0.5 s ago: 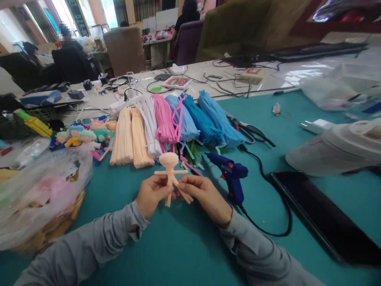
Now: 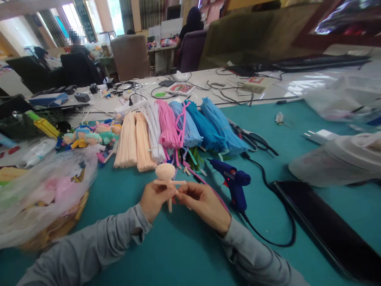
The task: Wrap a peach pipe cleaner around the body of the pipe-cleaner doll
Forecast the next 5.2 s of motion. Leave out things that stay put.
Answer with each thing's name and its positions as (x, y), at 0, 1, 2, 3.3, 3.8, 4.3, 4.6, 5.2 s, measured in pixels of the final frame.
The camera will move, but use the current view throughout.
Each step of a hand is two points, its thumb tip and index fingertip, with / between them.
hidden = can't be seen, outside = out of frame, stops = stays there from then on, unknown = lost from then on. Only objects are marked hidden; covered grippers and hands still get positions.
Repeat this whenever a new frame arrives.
peach pipe-cleaner doll: (168, 185) (182, 232) (182, 235) (169, 184) (170, 184) (171, 185) stops
long peach pipe cleaner: hidden hidden hidden (278, 150) (223, 149) (251, 160) (252, 165) (231, 161)
left hand: (177, 187)/(173, 191) (175, 252)/(185, 243) (174, 254)/(184, 245) (177, 191)/(176, 192) (179, 188)/(177, 186) (180, 190)/(176, 187) (182, 194)/(177, 188) (181, 197)/(176, 192)
right hand: (173, 192)/(179, 199) (155, 167)/(154, 168) (144, 140)/(148, 136) (247, 205)/(251, 179) (196, 173)/(195, 172) (194, 184)/(192, 172) (198, 181)/(196, 178) (183, 193)/(187, 193)

